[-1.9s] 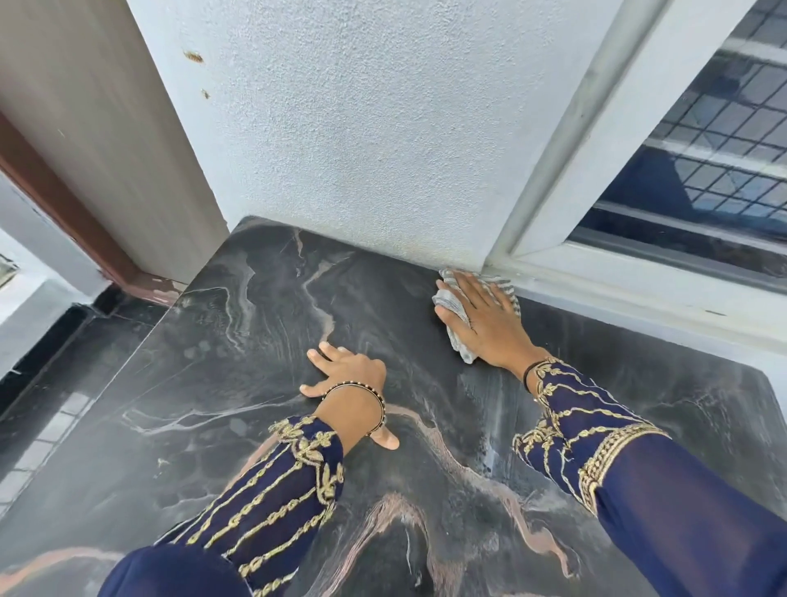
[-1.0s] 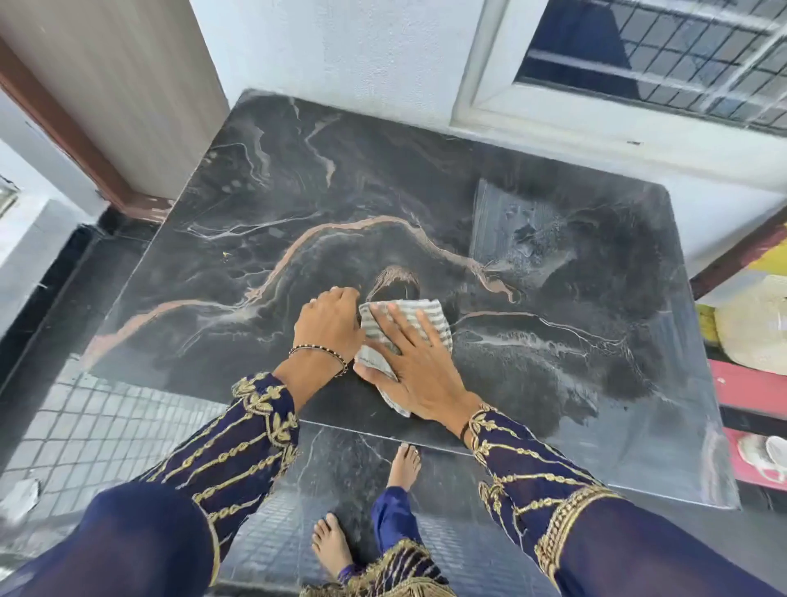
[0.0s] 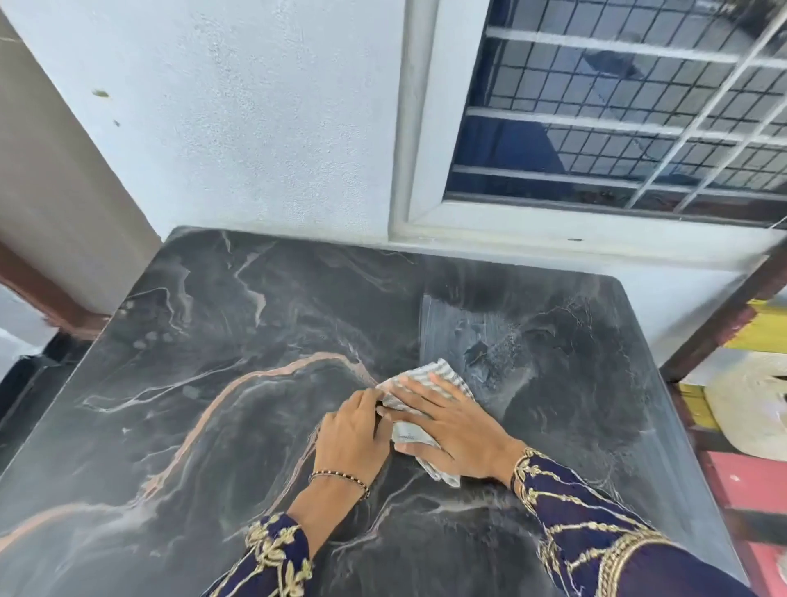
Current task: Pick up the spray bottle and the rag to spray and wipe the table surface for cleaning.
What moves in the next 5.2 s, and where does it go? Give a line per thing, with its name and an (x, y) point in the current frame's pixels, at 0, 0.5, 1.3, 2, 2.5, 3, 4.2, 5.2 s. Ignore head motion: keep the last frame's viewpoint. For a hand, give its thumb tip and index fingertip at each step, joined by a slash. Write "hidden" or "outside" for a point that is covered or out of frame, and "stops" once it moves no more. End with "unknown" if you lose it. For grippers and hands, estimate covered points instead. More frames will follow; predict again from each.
striped grey and white rag: (427, 409) (439, 285) (497, 300) outside (558, 584) (540, 380) (604, 288) (622, 404)
left hand: (382, 409)/(384, 395) (420, 363)/(386, 319) (437, 393)/(396, 328) (399, 530)/(413, 491) (456, 529)/(463, 515) (523, 407)/(508, 380) (537, 425)/(485, 344) (537, 420)/(497, 380)
right hand: (403, 439)/(385, 398) (420, 295)/(411, 269) (462, 304)/(465, 277) outside/(422, 575) outside/(511, 565) (523, 405)/(505, 367) (579, 289)/(579, 268) (589, 413)/(584, 375)

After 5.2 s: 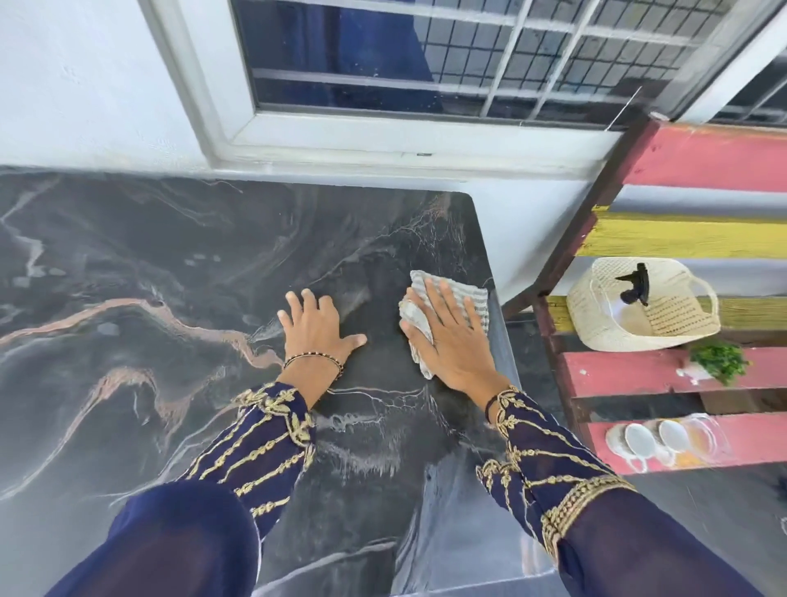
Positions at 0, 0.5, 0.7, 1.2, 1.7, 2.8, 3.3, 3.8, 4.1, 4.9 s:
striped grey and white rag: (445, 314) (499, 396) (449, 430) (498, 504) (513, 472) (264, 529) (496, 511) (487, 413) (537, 362) (662, 302)
left hand: (362, 340)/(326, 305) (328, 462)/(332, 406) (312, 492)/(327, 442) (316, 581)/(325, 508) (319, 582)/(329, 510) outside (421, 581)/(429, 535) (488, 418)/(486, 410) (547, 357)/(548, 348) (610, 375)/(605, 380)
right hand: (411, 326)/(416, 291) (457, 399)/(483, 364) (389, 461)/(412, 410) (455, 554)/(459, 492) (462, 495)/(482, 445) outside/(183, 573) (482, 593)/(469, 523) (519, 448)/(500, 400) (576, 354)/(564, 328) (684, 285)/(694, 284)

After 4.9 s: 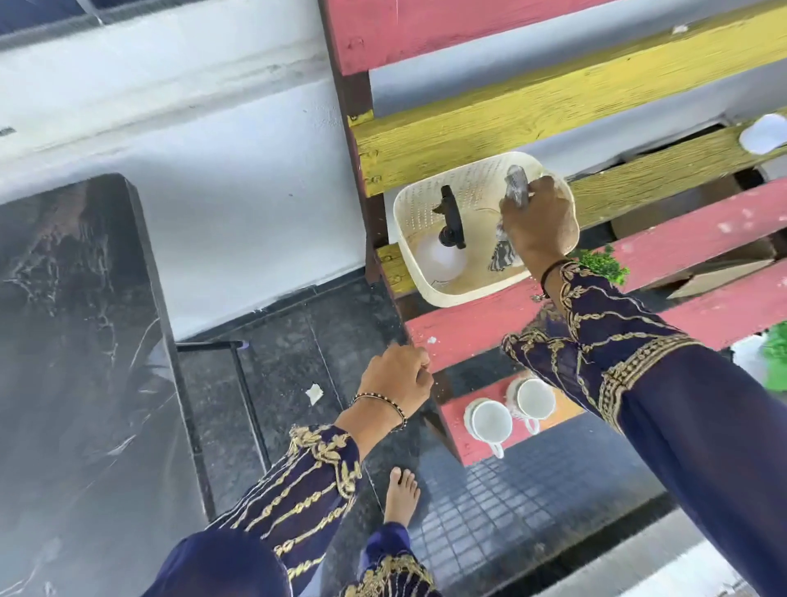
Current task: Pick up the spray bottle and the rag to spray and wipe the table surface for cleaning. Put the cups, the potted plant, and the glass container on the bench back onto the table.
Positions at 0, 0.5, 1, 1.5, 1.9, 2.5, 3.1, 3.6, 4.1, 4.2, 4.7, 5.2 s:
striped grey and white rag: (510, 219) (488, 242) stops
white cup: (488, 421) (488, 421) (490, 421) (455, 406) (208, 473) outside outside outside stops
white cup: (532, 399) (532, 399) (524, 397) (506, 388) (297, 450) outside outside outside stops
left hand: (422, 370)/(423, 374) (451, 393)/(452, 394) (484, 416)/(475, 399) (439, 400)/(440, 382) (171, 479)/(201, 455) outside outside outside outside (10, 590)/(19, 552) (454, 396)/(438, 389) (550, 318)/(614, 277)
right hand: (512, 199)/(530, 191) (519, 255)/(521, 246) (509, 409)/(522, 371) (490, 405)/(505, 360) (257, 488)/(290, 406) outside outside outside outside outside/(133, 545) (515, 406)/(522, 385) (550, 388)/(579, 339)

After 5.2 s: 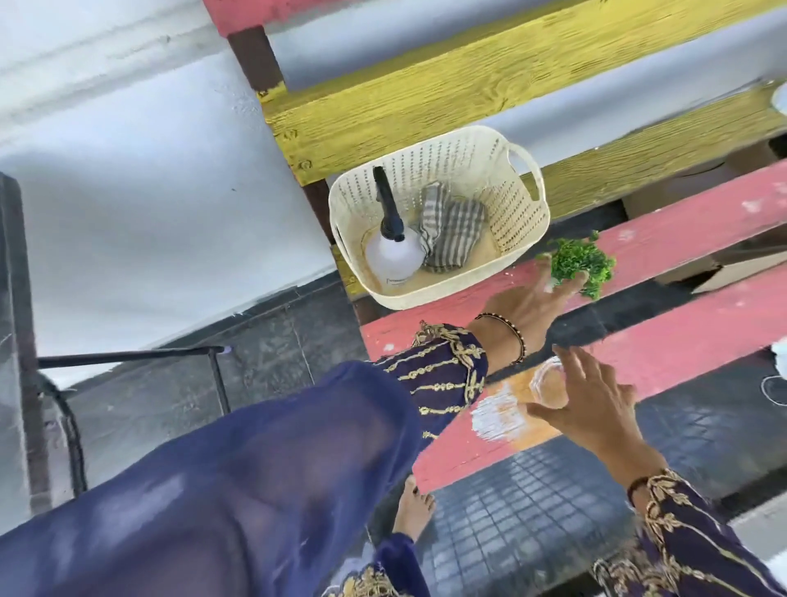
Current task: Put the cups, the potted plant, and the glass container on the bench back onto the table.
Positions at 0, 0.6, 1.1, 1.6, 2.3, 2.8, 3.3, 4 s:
small potted green plant: (578, 267) (566, 297) (330, 378) outside outside outside outside outside
clear glass container: (559, 382) (548, 389) (369, 469) outside outside outside outside outside
left hand: (516, 321)/(592, 270) (536, 299)/(543, 296) (283, 420)/(302, 379) unknown
right hand: (522, 403)/(560, 344) (521, 415)/(545, 352) (319, 525)/(355, 409) outside outside outside outside outside

